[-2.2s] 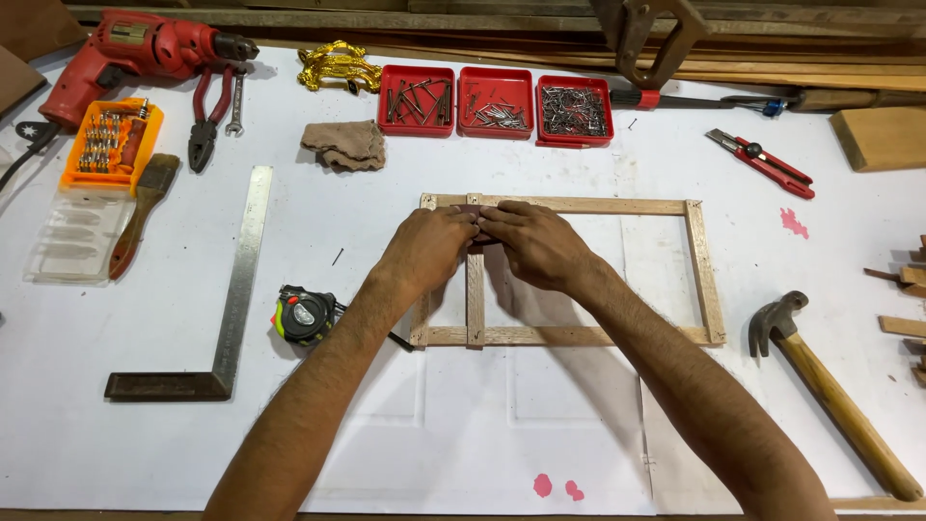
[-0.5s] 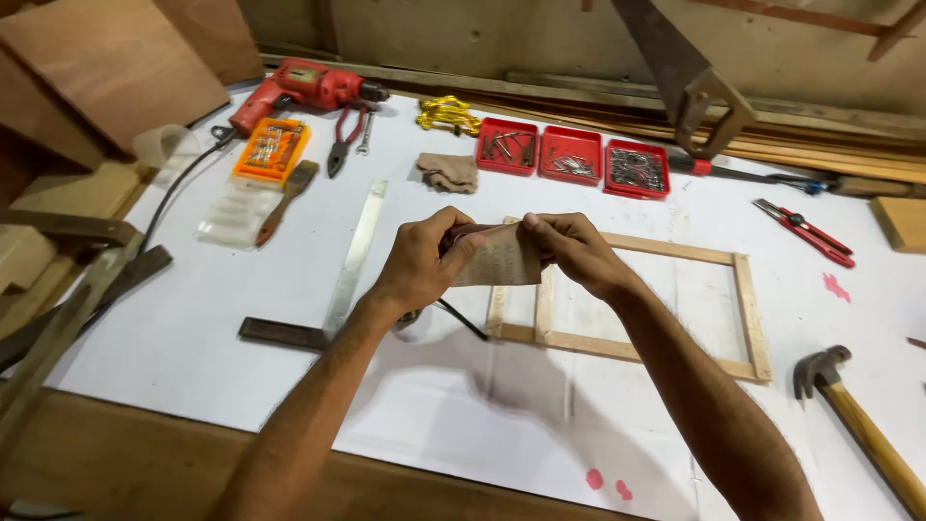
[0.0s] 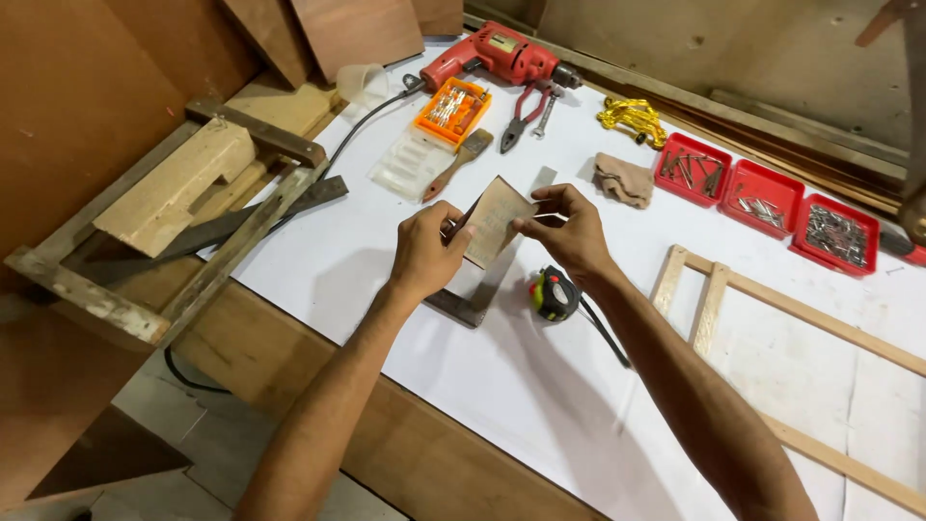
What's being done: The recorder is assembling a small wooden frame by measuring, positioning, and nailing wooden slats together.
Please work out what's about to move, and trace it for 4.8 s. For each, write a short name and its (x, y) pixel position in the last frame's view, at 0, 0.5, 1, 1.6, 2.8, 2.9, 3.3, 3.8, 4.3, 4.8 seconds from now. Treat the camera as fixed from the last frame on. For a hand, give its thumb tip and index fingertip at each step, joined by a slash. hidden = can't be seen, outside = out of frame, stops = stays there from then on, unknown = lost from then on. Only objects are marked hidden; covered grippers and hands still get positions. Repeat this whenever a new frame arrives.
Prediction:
sandpaper piece: (493, 221) (471, 238) (455, 229) stops
black and green tape measure: (554, 294) (554, 294) (554, 294) (554, 294) (554, 294) (554, 294) (578, 306) (738, 335) (896, 377) (843, 389)
left hand: (472, 230)/(459, 224) (451, 238)/(443, 222) (531, 234)/(526, 219) (697, 315)/(697, 289) (681, 312)/(677, 297) (681, 316)/(673, 298) (581, 338)/(581, 288) (745, 386)/(784, 313) (869, 404)/(882, 336) (805, 361)/(782, 361)
right hand: (518, 222)/(532, 199) (484, 231)/(496, 213) (578, 234)/(588, 217) (757, 346)/(759, 330) (710, 333)/(715, 345) (717, 337)/(719, 341) (733, 343)/(726, 336) (856, 316)/(756, 303) (875, 351)/(831, 341) (798, 401)/(812, 335)

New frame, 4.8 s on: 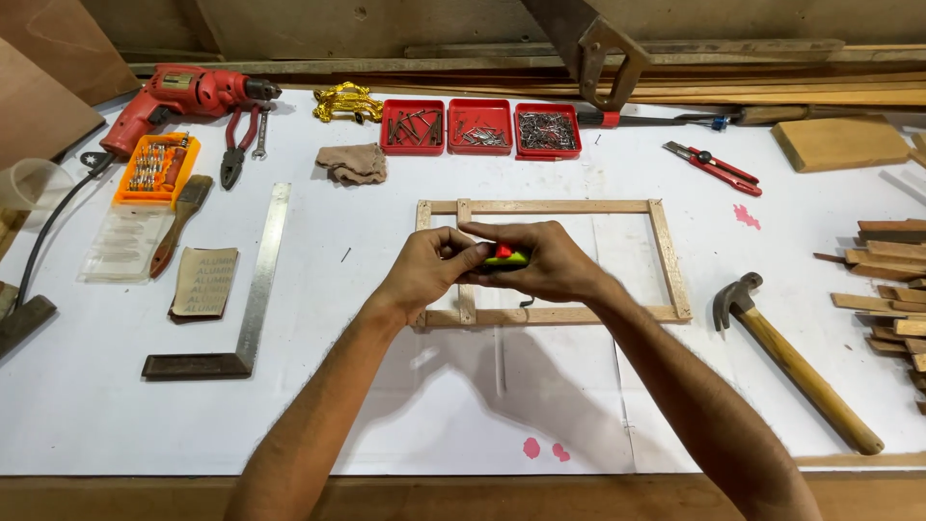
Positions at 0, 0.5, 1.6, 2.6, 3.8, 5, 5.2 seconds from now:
black and green tape measure: (505, 256) (535, 231) (534, 242) (297, 255) stops
left hand: (484, 247)/(481, 254) (446, 222)/(434, 224) (428, 225)/(421, 224) (300, 261)/(282, 244) (644, 225)/(635, 201) outside/(925, 339) outside/(923, 337)
right hand: (481, 283)/(465, 226) (517, 241)/(516, 227) (511, 262)/(526, 214) (302, 284)/(295, 237) (666, 261)/(693, 228) outside outside

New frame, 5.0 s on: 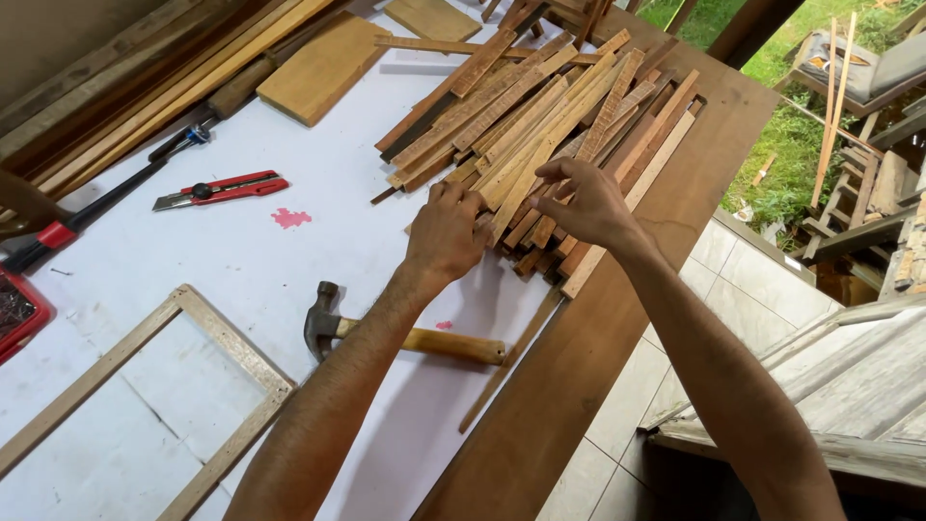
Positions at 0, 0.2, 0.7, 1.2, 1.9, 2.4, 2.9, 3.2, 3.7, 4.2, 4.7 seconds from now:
short wooden slat: hidden hidden (510, 204) (514, 214) (438, 221) (171, 352) outside outside outside outside (72, 486)
left hand: (493, 227)/(479, 210) (504, 228)/(480, 206) (510, 230)/(484, 211) (507, 238)/(487, 226) (398, 224)/(370, 209) (91, 369)/(46, 311) outside outside outside outside outside
right hand: (532, 202)/(541, 174) (527, 219)/(532, 185) (522, 224)/(527, 180) (525, 225)/(530, 191) (468, 231)/(485, 212) (252, 380)/(235, 335) (61, 485)/(45, 446) outside outside outside (127, 441)/(118, 438)

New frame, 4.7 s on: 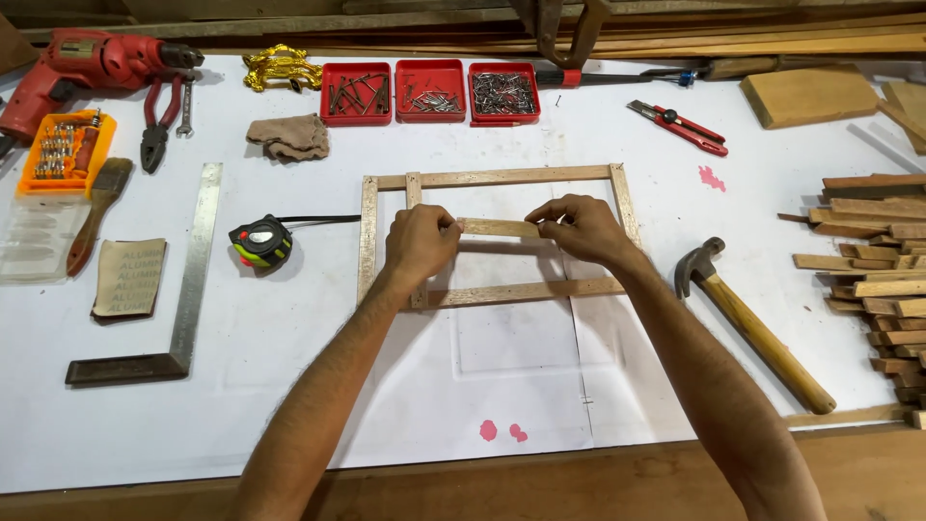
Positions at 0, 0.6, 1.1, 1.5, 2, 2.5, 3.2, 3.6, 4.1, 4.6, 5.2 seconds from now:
black and green tape measure: (260, 243) (260, 243) (260, 243) (260, 243) (260, 243) (260, 243) (260, 243) (260, 243) (260, 243) (260, 243) (203, 235)
short wooden slat: (501, 227) (504, 233) (632, 198) (770, 252) (772, 278) stops
wooden frame: (496, 237) (496, 237) (496, 237) (496, 237) (496, 237) (496, 237) (496, 237) (499, 236) (449, 242) (395, 254) (390, 252)
claw hammer with wooden handle: (751, 326) (751, 326) (751, 326) (751, 326) (754, 333) (759, 320) (773, 325) stops
left hand: (460, 225)/(454, 231) (468, 232)/(459, 237) (586, 203)/(577, 193) (751, 245)/(749, 223) (753, 271)/(746, 241) (741, 260)/(732, 238) (519, 229)/(502, 207) (431, 240)/(421, 215) (374, 244)/(369, 223) (312, 263)/(308, 240) (243, 248)/(208, 221)
right hand: (541, 229)/(531, 222) (539, 238)/(538, 228) (642, 224)/(646, 209) (780, 271)/(795, 250) (759, 326)/(766, 304) (757, 309)/(775, 282) (602, 234)/(619, 209) (627, 235)/(647, 210) (576, 241)/(593, 216) (522, 253)/(540, 227) (431, 241)/(446, 202)

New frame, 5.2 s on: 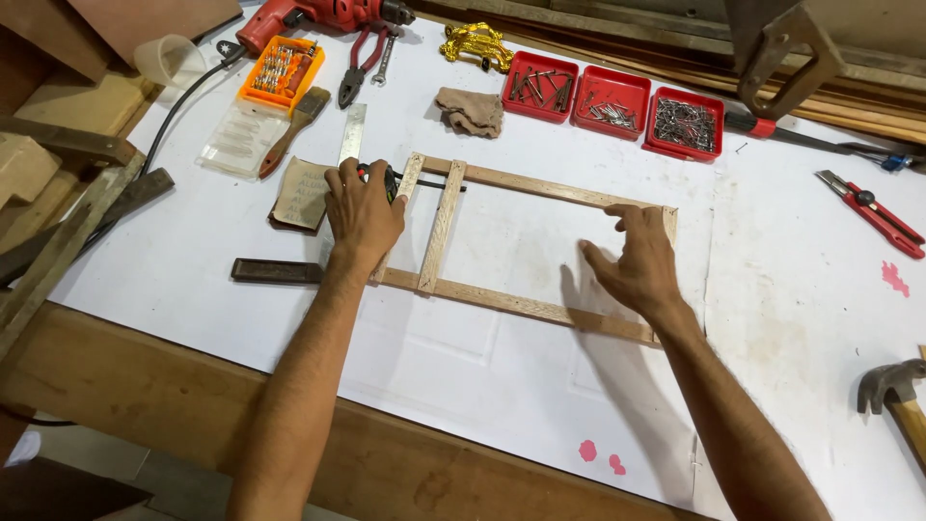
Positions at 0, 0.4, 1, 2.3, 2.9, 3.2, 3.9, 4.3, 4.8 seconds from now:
black and green tape measure: (376, 178) (382, 186) (596, 174) (834, 369) (838, 376) stops
short wooden slat: (922, 355) (922, 355) (922, 355) outside (802, 275) (771, 268) (781, 285) stops
wooden frame: (530, 246) (530, 246) (530, 246) (530, 246) (530, 246) (530, 246) (530, 246) (526, 250) (491, 239)
left hand: (404, 201)/(383, 167) (406, 205)/(375, 169) (658, 212)/(624, 137) (890, 414)/(887, 350) (772, 265)/(768, 259) (743, 253)/(743, 248) (674, 241)/(676, 221) (504, 237)/(497, 214) (434, 242)/(416, 203)
right hand: (583, 247)/(610, 213) (543, 245)/(565, 209) (679, 259)/(699, 231) outside (844, 295)/(843, 279) (809, 279)/(805, 271) (744, 264)/(747, 248) (650, 284)/(686, 247) (619, 273)/(640, 247)

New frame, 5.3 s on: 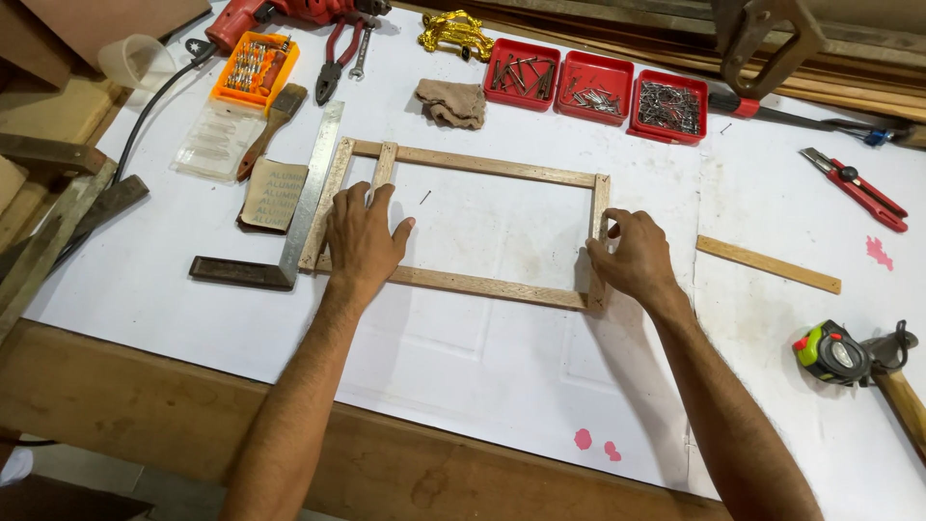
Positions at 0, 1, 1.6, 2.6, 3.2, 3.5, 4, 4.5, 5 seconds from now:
black and green tape measure: (831, 355) (805, 336) (784, 303) (848, 286) (861, 291) stops
wooden frame: (462, 221) (428, 223) stops
left hand: (411, 225)/(388, 189) (766, 301)/(770, 268) (794, 300)/(797, 282) (725, 235)/(710, 233) (730, 229)/(717, 226) stops
right hand: (592, 246)/(610, 217) (810, 375)/(853, 326) (840, 343)/(841, 292) (852, 292)/(849, 277) (860, 291)/(864, 272) stops

